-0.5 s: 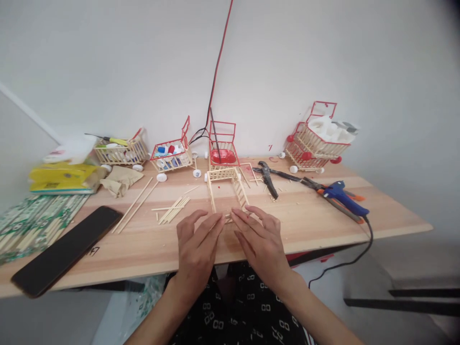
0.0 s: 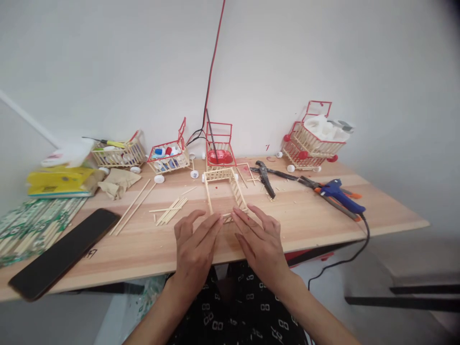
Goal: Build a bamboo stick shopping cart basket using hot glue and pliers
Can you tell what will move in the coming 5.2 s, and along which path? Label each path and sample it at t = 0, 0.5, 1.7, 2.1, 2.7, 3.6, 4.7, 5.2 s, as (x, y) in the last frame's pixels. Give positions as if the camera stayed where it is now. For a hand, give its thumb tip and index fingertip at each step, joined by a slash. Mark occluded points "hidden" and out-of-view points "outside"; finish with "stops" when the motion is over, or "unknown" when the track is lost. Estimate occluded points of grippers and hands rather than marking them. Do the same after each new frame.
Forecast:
short bamboo stick: (165, 210) (165, 210) (165, 210) (162, 201) (159, 192) (256, 234) (276, 233) (264, 224)
left hand: (217, 230)/(225, 219) (195, 219)/(200, 207) (239, 215)/(241, 214) (176, 203)/(182, 200) (151, 202)/(154, 197) (225, 237)/(237, 228) (267, 243)/(264, 250) (264, 234)/(260, 239)
right hand: (239, 231)/(230, 213) (265, 217)/(259, 201) (263, 204)/(258, 205) (264, 205)/(258, 205) (268, 204)/(263, 200) (339, 193)/(339, 189) (329, 195)/(342, 184) (338, 196)/(342, 189)

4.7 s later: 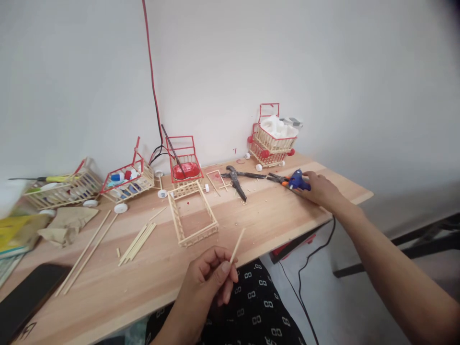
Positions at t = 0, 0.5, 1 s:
short bamboo stick: (236, 249) (225, 242) (232, 244)
blue hot glue gun: (298, 181) (298, 181) (329, 168)
left hand: (233, 259)/(234, 266) (230, 250)/(230, 255) (234, 251)/(233, 258)
right hand: (293, 188)/(303, 175) (301, 187)/(304, 179) (315, 179)/(312, 175)

